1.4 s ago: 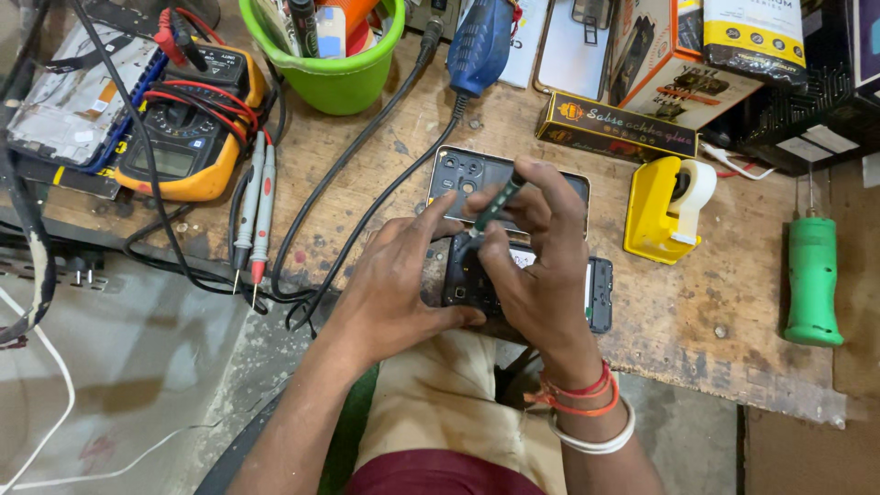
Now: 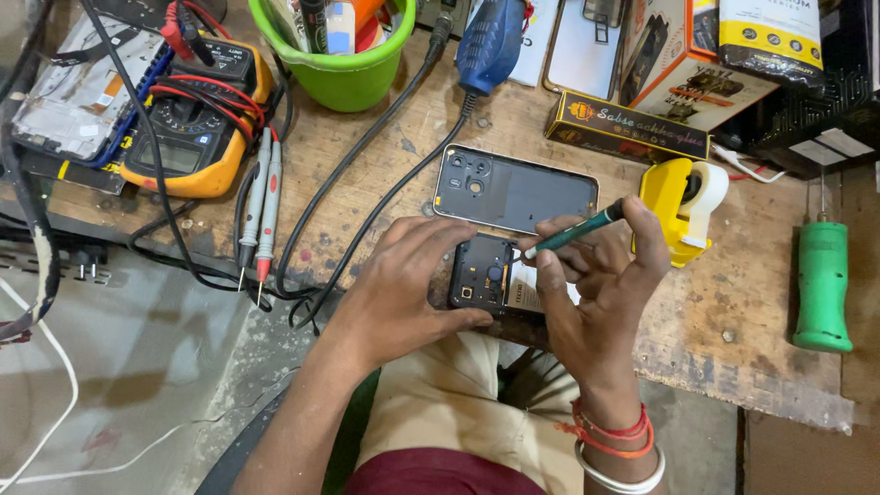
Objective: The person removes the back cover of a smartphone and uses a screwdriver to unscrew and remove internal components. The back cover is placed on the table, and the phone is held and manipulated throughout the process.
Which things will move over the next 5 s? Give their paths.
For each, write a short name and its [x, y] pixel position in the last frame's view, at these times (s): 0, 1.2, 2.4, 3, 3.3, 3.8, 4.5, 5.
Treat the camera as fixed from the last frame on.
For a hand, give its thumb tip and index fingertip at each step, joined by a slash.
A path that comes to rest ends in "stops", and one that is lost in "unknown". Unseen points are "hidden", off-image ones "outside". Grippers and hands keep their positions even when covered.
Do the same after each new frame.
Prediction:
dark green precision screwdriver: [572, 232] [541, 237] [538, 240] [563, 238] [536, 234] [530, 244] [539, 224] [670, 148]
left hand: [485, 324]/[467, 228] [467, 250]/[462, 235] [508, 329]/[464, 230] [511, 328]/[464, 233] [510, 326]/[464, 234] [511, 319]/[471, 242] [503, 308]/[474, 243] [505, 304]/[478, 247]
right hand: [544, 258]/[629, 206] [515, 252]/[577, 218] [508, 261]/[568, 231] [548, 227]/[577, 222] [526, 239]/[541, 197] [526, 234]/[529, 188] [523, 246]/[570, 181] [667, 159]/[672, 130]

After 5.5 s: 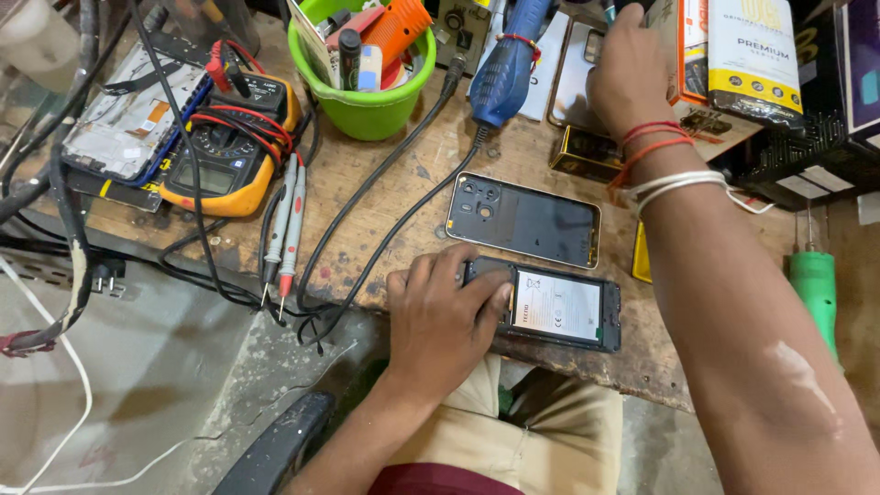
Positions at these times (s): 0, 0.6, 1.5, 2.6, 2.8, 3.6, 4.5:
dark green precision screwdriver: [609, 12] [595, 11] [737, 79] [564, 286] [556, 285] hidden [548, 279]
opened black smartphone with white battery: [542, 302] [562, 300] [562, 300] [535, 295] [535, 293] [522, 303] [532, 296]
left hand: [506, 295]/[504, 275] [520, 288]/[515, 287] [520, 221]/[525, 214] [492, 339]/[479, 241] [489, 341]/[481, 233] [494, 339]/[477, 222] [494, 341]/[479, 222]
right hand: [616, 54]/[628, 29] [605, 51]/[616, 30] [692, 82]/[721, 84] [546, 306]/[613, 275] [538, 303]/[599, 272] [510, 288]/[501, 246] [530, 291]/[587, 248]

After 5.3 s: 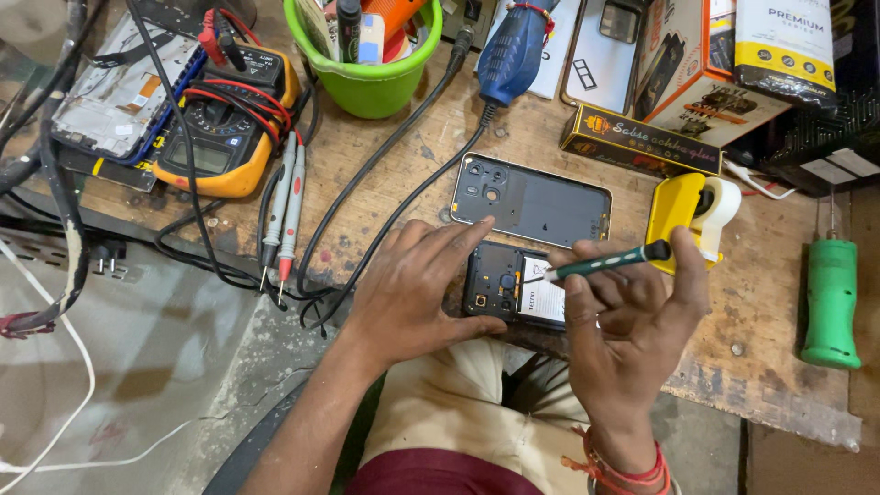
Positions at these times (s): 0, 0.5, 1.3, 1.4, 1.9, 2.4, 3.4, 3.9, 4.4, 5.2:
dark green precision screwdriver: [602, 263] [635, 152] [580, 274] [575, 269] [560, 265] [560, 270] [551, 294] [556, 295] [559, 299] [576, 302]
opened black smartphone with white battery: [540, 289] [543, 283] [540, 287] [540, 286] [543, 284] [548, 284] [555, 282] stops
left hand: [501, 333]/[485, 213] [501, 330]/[485, 212] [454, 307]/[457, 290] [459, 307]/[458, 292] [469, 295]/[460, 294] [469, 295]/[462, 290] [474, 297]/[469, 285] [469, 299]/[469, 290] [470, 300]/[473, 288] [496, 309]/[473, 268]
right hand: [578, 277]/[680, 235] [615, 168]/[647, 139] [564, 300]/[580, 272] [552, 298]/[573, 266] [550, 297]/[561, 259] [551, 300]/[566, 260] [516, 333]/[572, 217] [518, 331]/[569, 218] [520, 330]/[578, 224] [539, 339]/[594, 229]

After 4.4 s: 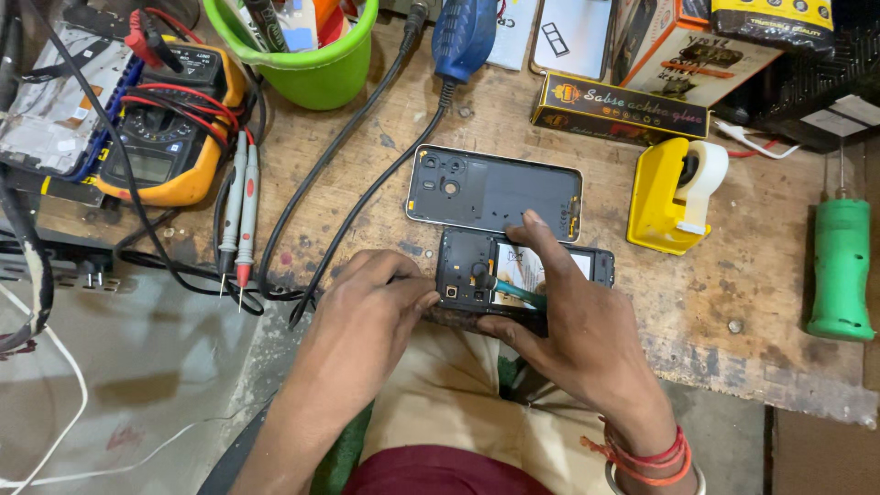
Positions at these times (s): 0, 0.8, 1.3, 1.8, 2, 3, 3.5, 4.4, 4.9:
dark green precision screwdriver: [523, 294] [541, 296] [536, 298] stops
left hand: [427, 302]/[430, 288] [455, 310]/[428, 267] [475, 317]/[440, 262] [484, 314]/[438, 264] [481, 310]/[441, 261] [479, 313]/[441, 259] [481, 311]/[444, 259] [476, 308]/[441, 262] [477, 325]/[476, 291]
right hand: [484, 329]/[538, 211] [506, 338]/[555, 214] [509, 339]/[552, 219] [509, 335]/[550, 216] stops

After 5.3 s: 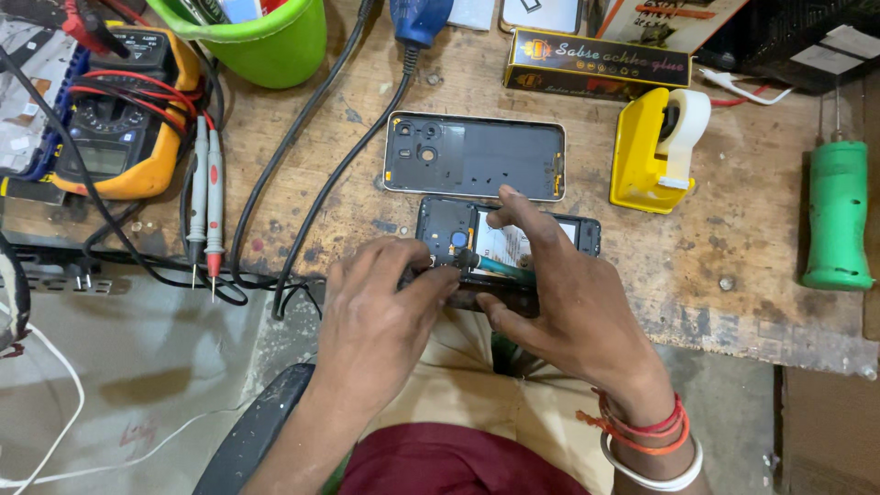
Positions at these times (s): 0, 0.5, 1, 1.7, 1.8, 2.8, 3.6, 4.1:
thin black adhesive strip: hidden hidden [401, 282] [386, 263] [383, 259] [408, 246] [417, 179] [473, 166]
left hand: [444, 299]/[449, 274] [429, 298]/[442, 269] [380, 299]/[376, 273] [361, 270]/[350, 253] [360, 270]/[349, 250] [392, 258]/[392, 238] [399, 157]/[396, 148] [465, 139]/[459, 130]

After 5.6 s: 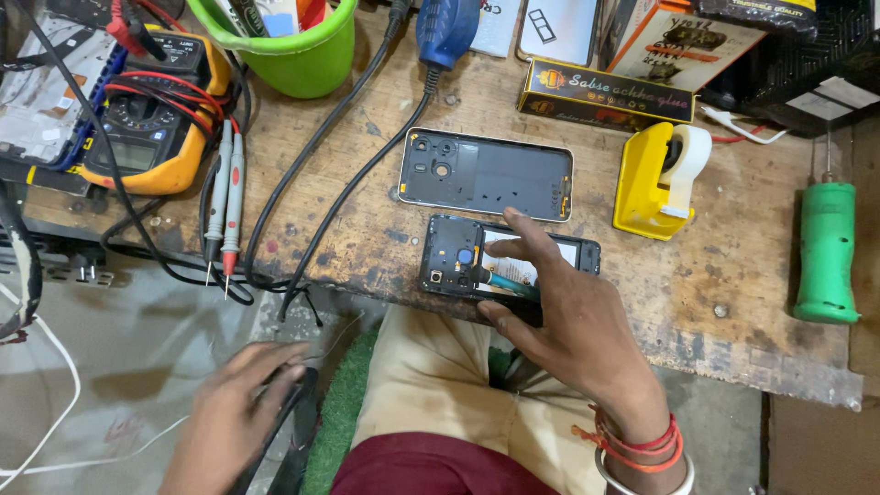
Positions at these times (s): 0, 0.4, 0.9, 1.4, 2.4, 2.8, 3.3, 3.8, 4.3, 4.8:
dark green precision screwdriver: [512, 285] [518, 285] [532, 274] [578, 289] [493, 294] [480, 289] [484, 283] [490, 283] [506, 278] [506, 274]
left hand: [292, 377]/[297, 343] [197, 441]/[184, 454] [193, 472]/[195, 467] [201, 471]/[183, 484] [437, 324]/[421, 280] [466, 310]/[440, 275] stops
right hand: [490, 310]/[519, 207] [489, 315]/[517, 217] [498, 313]/[529, 240] [552, 299]/[593, 266] [467, 301]/[526, 281] [454, 301]/[506, 277] [459, 296]/[509, 263] [477, 302]/[520, 268] [487, 296]/[538, 263] [487, 295]/[533, 259]

